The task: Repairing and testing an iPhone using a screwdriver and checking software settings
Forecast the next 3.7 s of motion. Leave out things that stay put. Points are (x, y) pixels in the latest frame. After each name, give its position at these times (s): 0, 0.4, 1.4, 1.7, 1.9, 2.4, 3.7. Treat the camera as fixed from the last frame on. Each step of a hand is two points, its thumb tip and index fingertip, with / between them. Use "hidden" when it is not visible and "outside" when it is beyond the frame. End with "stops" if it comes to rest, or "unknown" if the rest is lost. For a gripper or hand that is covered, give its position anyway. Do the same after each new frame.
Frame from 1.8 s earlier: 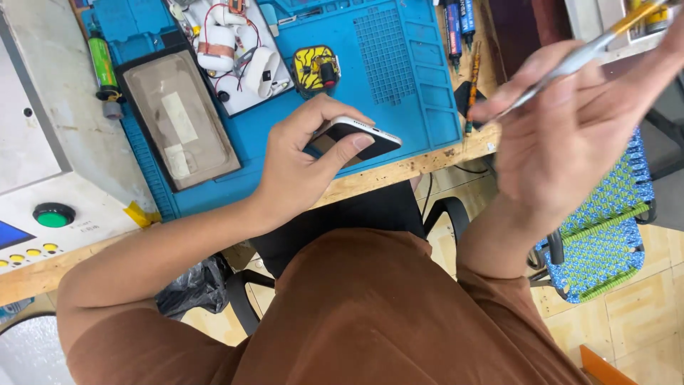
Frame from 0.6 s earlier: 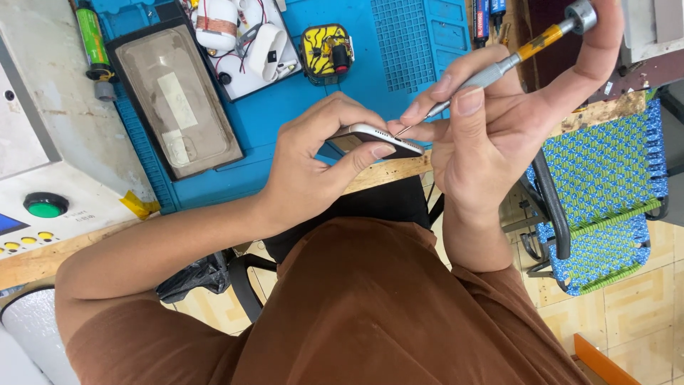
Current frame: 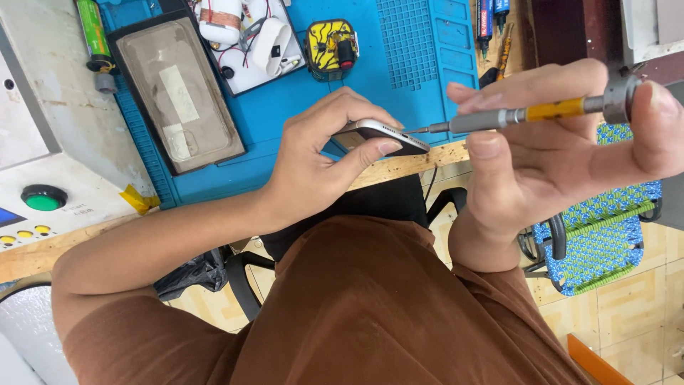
gray and yellow precision screwdriver: (518, 115) (513, 103) (510, 107) (508, 111) (507, 102) (513, 118) (539, 85)
right hand: (493, 115)/(638, 95) (510, 128)/(652, 72) (475, 113)/(642, 82) (491, 118)/(629, 91) (470, 126)/(634, 85) (463, 128)/(624, 102) (464, 121)/(612, 101)

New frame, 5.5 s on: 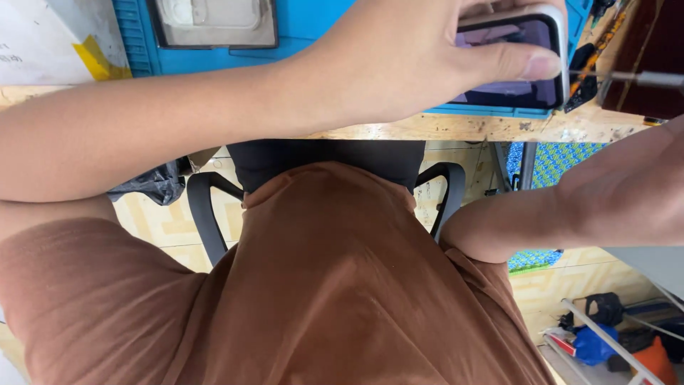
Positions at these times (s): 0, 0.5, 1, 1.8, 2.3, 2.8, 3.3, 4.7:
white iPhone: (509, 59) (522, 76) (534, 68) (555, 68) (526, 86) (526, 91) (513, 67) (491, 90)
clear phone case with tape labels: (212, 16) (212, 16) (212, 16) (212, 16) (212, 16) (212, 16) (212, 16) outside
left hand: (553, 64)/(554, 0) (580, 103)/(561, 87) (578, 84)/(573, 75) (589, 91)/(593, 83) (550, 85)/(550, 75) (546, 88)/(554, 72) (552, 33)/(563, 12) (250, 36)/(269, 2)

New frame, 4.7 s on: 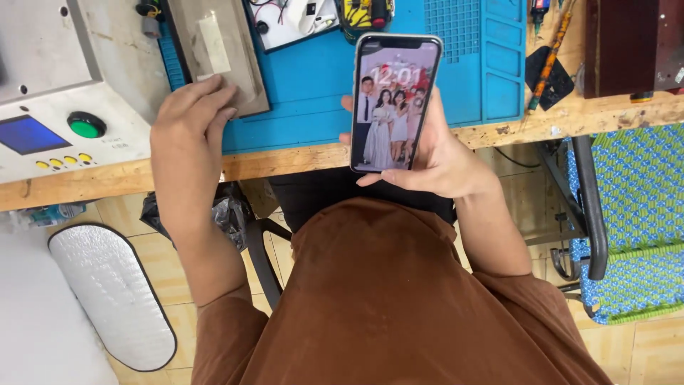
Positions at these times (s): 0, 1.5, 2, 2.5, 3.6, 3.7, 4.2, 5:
white iPhone: (393, 104) (401, 97) (403, 97) (402, 97) (410, 95) (414, 92) (429, 84) (416, 94)
clear phone case with tape labels: (216, 45) (278, 128) (317, 131) (317, 128) (295, 136) (310, 120) (284, 105) (292, 107)
left hand: (226, 105)/(234, 83) (225, 68)/(239, 62) (275, 65)/(301, 67) (265, 63)/(304, 65) (296, 73)/(297, 75) (296, 70)/(291, 100) (222, 120)/(187, 87) (247, 128)/(220, 111)
right hand: (382, 173)/(406, 65) (394, 151)/(404, 65) (396, 150)/(407, 70) (396, 151)/(407, 70) (402, 148)/(416, 67) (402, 147)/(427, 64) (417, 134)/(437, 55) (403, 127)/(421, 72)

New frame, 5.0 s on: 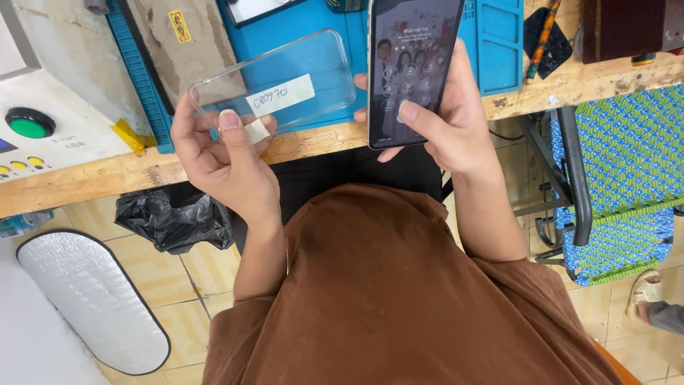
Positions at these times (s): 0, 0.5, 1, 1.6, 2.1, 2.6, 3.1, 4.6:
white iPhone: (411, 66) (419, 64) (417, 65) (419, 65) (435, 65) (420, 66) (422, 69) (421, 74)
right hand: (399, 104)/(416, 40) (407, 113)/(424, 29) (405, 121)/(428, 34) (411, 115)/(422, 36) (402, 106)/(439, 40) (429, 110)/(428, 31) (402, 118)/(426, 45) (429, 110)/(430, 34)

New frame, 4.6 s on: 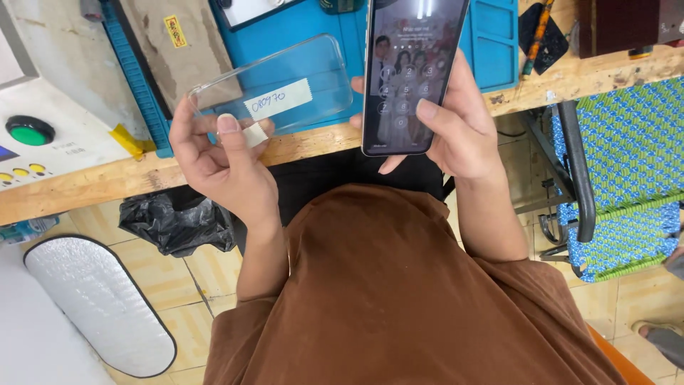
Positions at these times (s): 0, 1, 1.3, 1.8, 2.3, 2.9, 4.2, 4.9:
right hand: (420, 109)/(419, 33) (406, 132)/(424, 46) (413, 132)/(423, 51) (418, 123)/(423, 40) (418, 122)/(427, 38) (422, 114)/(427, 38) (399, 128)/(413, 47) (396, 148)/(406, 46)

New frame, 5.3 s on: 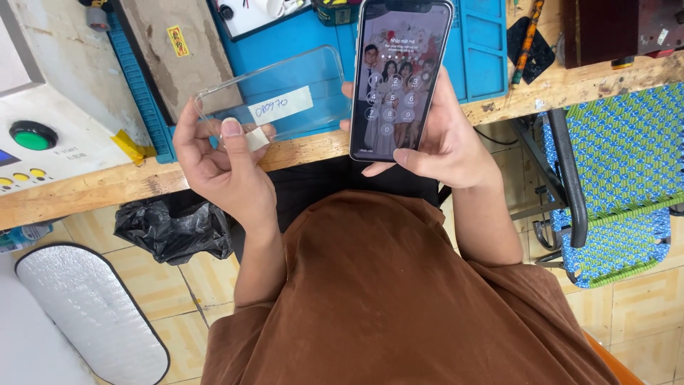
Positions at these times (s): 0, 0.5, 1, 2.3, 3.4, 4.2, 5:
clear phone case with tape labels: (273, 98) (271, 98) (271, 99) (270, 100) (274, 98) (130, 104) (174, 50)
left hand: (227, 121)/(194, 105) (226, 122)/(192, 104) (228, 122)/(193, 104) (220, 126)/(186, 109) (228, 122)/(196, 105) outside outside
right hand: (392, 158)/(399, 61) (396, 160)/(399, 61) (375, 144)/(393, 53) (386, 122)/(393, 62) (380, 119)/(407, 68) (411, 120)/(410, 44) (421, 98)/(404, 33)

